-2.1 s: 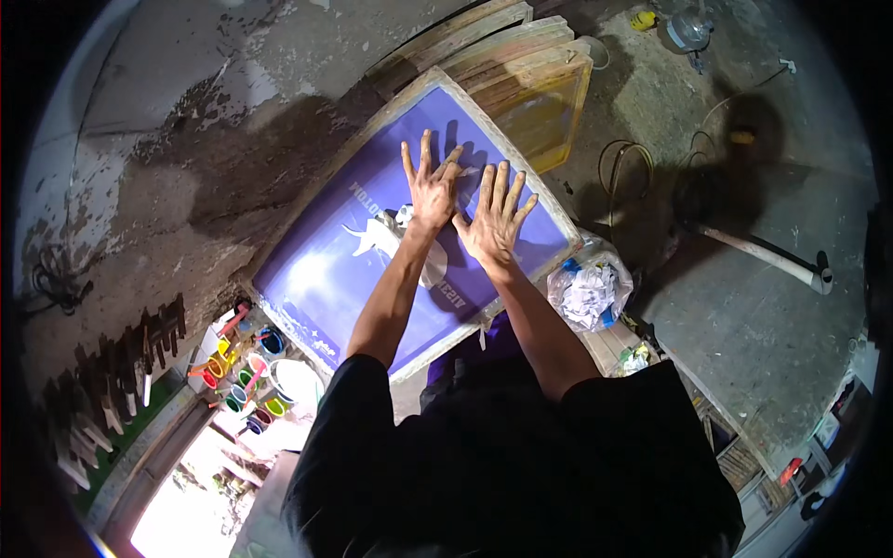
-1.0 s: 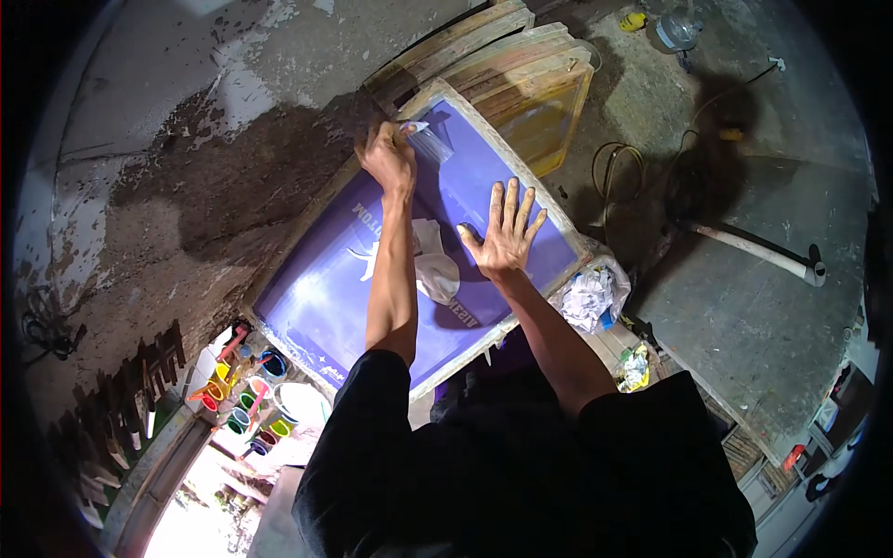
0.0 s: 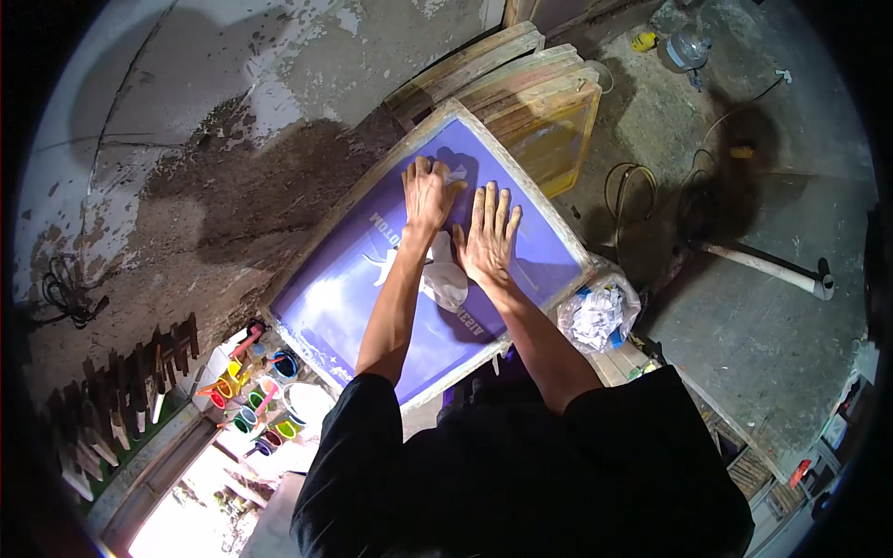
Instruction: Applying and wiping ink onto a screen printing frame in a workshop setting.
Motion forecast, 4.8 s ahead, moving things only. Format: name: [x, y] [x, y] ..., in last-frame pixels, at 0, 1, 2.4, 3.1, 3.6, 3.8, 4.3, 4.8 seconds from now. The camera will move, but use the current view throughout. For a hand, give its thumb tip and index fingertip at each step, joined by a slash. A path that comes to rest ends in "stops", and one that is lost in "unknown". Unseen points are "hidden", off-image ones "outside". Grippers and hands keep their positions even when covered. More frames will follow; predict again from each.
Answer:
strip of clear purple-stained tape: [455, 173] [424, 148] [418, 141] [390, 157] [373, 188] [372, 182] [373, 166] [357, 187]
left hand: [460, 179]/[447, 173] [403, 139]/[401, 140] [427, 144]/[415, 138] [381, 167]/[385, 190] [355, 197]/[351, 200] [370, 180]/[362, 183] [379, 189]/[374, 168] [352, 208]/[355, 179]

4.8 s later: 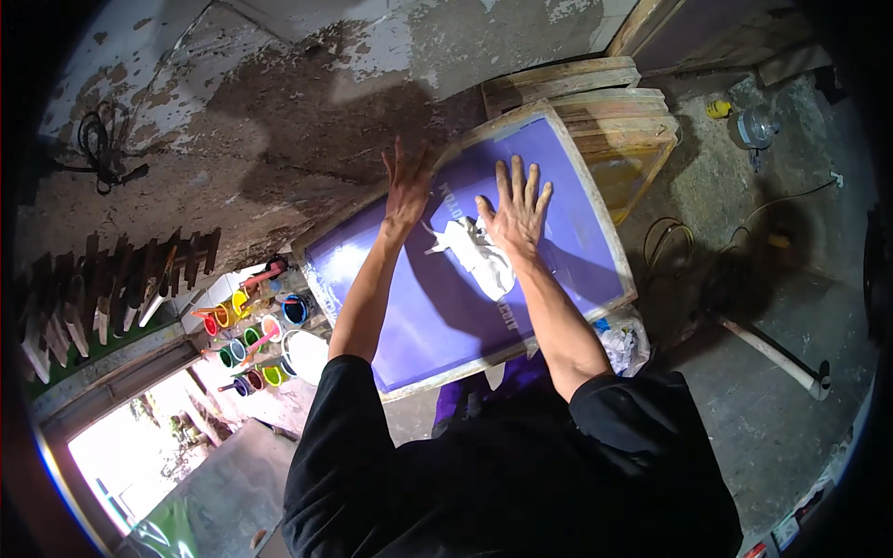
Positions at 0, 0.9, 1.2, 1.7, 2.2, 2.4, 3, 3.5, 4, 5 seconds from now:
strip of clear purple-stained tape: [435, 158] [367, 208] [348, 224] [318, 260] [295, 286] [287, 298] [257, 338] [316, 257] [334, 245] [332, 247]
left hand: [423, 177]/[436, 149] [350, 237]/[351, 216] [316, 263]/[316, 243] [270, 324]/[266, 300] [247, 363]/[240, 343] [240, 389]/[231, 370] [220, 417]/[209, 397] [309, 252]/[291, 251] [317, 246]/[302, 232] [317, 251]/[311, 239]
right hand: [481, 198]/[503, 163] [495, 191]/[516, 157] [498, 191]/[517, 158] [507, 186]/[523, 154] unknown

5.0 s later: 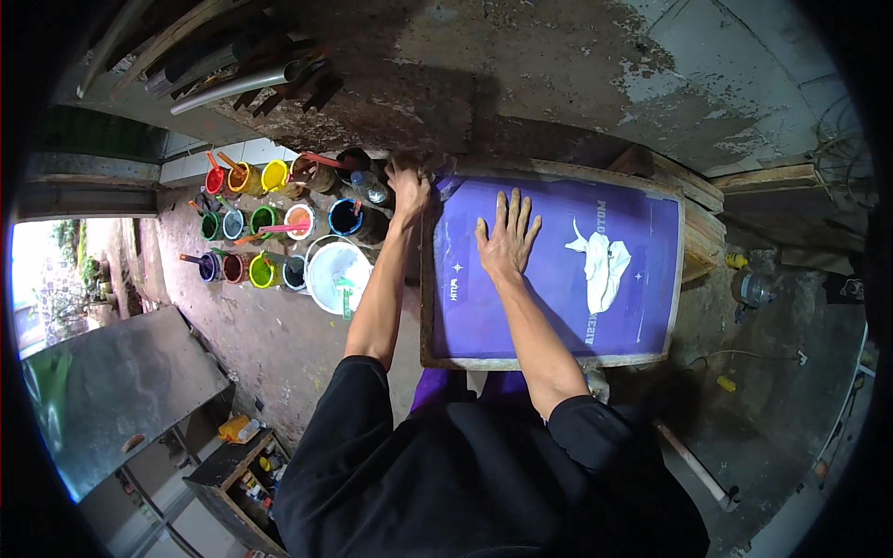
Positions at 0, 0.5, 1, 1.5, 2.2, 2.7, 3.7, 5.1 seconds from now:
strip of clear purple-stained tape: [441, 183] [438, 205] [430, 189] [445, 234] [453, 231] [453, 203] [440, 225] [448, 263]
left hand: [425, 177]/[423, 162] [436, 180]/[444, 171] [427, 186]/[405, 176] [443, 250]/[427, 243] [447, 262]/[437, 240] [442, 188]/[435, 175] [441, 173]/[435, 160] [436, 269]/[431, 271]

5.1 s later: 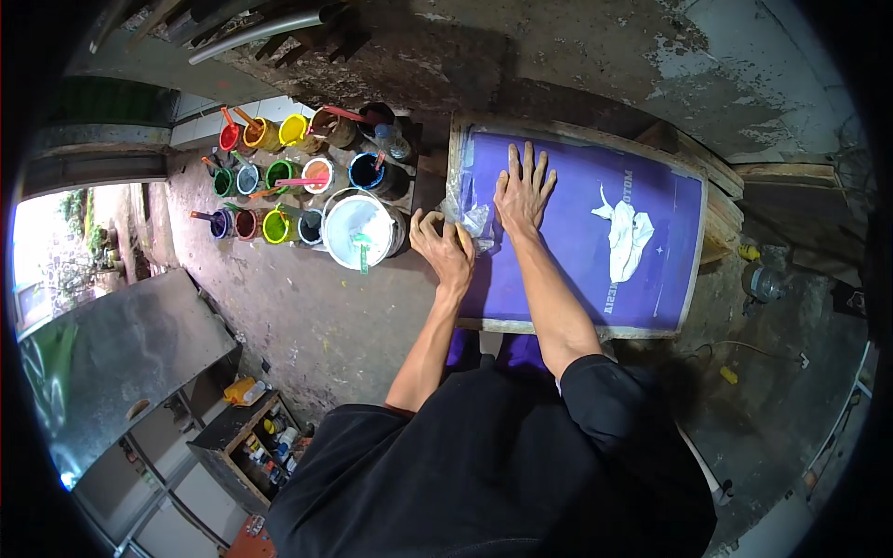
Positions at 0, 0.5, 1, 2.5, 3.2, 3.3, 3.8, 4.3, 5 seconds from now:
strip of clear purple-stained tape: [472, 220] [475, 247] [480, 301] [470, 453] [513, 445] [511, 423] [434, 343] [452, 322] [461, 324]
left hand: [459, 225]/[453, 227] [460, 272]/[456, 274] [465, 322]/[460, 326] [464, 487]/[462, 492] [498, 491]/[491, 495] [460, 455]/[459, 460] [384, 422]/[401, 423] [470, 328]/[465, 330] [436, 261]/[431, 256]

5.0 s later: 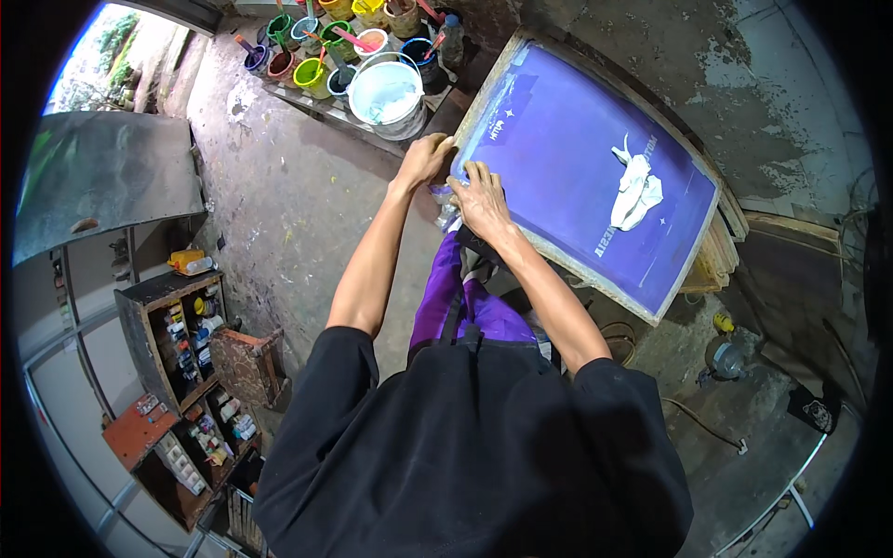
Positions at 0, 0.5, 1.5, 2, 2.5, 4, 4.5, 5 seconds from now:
strip of clear purple-stained tape: [446, 206] [441, 205] [528, 248] [474, 215] [475, 215] [645, 321] [647, 361] [636, 393]
left hand: [448, 137]/[443, 137] [477, 135]/[459, 126] [476, 132]/[456, 121] [488, 148]/[484, 122] [497, 162]/[507, 134] [493, 165]/[505, 137] [492, 164]/[505, 136] [487, 154]/[500, 128]
right hand: [456, 198]/[454, 177] [456, 194]/[454, 184] [548, 258]/[539, 243] [481, 221]/[480, 187] [482, 216]/[480, 204] [650, 324]/[658, 318] [656, 372]/[662, 369] [619, 394]/[627, 391]

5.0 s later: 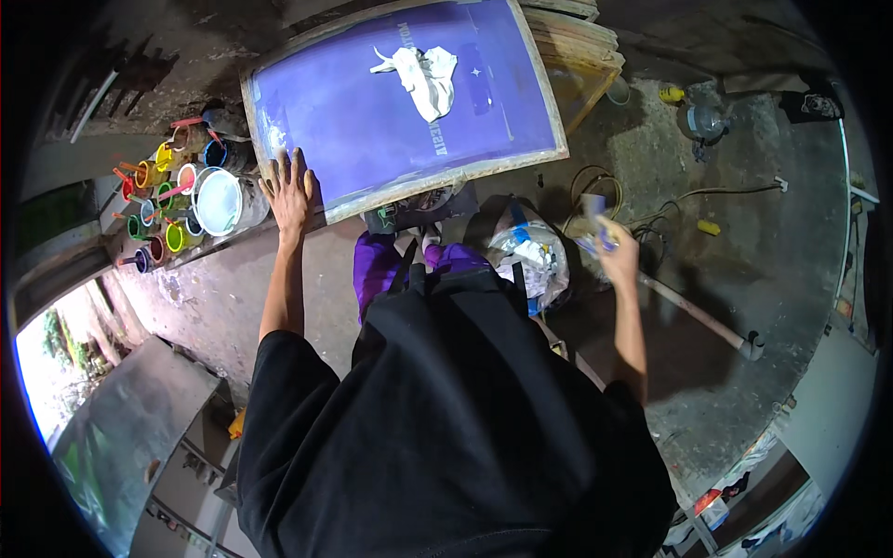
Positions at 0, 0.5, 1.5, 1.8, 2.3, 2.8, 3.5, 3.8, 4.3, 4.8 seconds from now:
strip of clear purple-stained tape: [593, 230] [458, 190] [409, 231] [451, 268] [553, 384] [560, 389] [542, 382] hidden hidden hidden
left hand: [307, 172]/[295, 149] [334, 185]/[316, 162] [385, 205]/[393, 190] [454, 264]/[458, 252] [540, 347]/[554, 329] [531, 335]/[534, 318] [326, 284]/[318, 279] [321, 205]/[308, 192] [330, 175]/[313, 150] [322, 182]/[305, 158]
right hand: [596, 238]/[602, 230] [443, 188]/[463, 161] [427, 219]/[430, 215] [470, 257]/[477, 257] [555, 376]/[564, 355] [549, 388]/[550, 391] [512, 286]/[514, 283] [495, 214]/[501, 208] [488, 168]/[500, 148] [485, 174]/[495, 151]

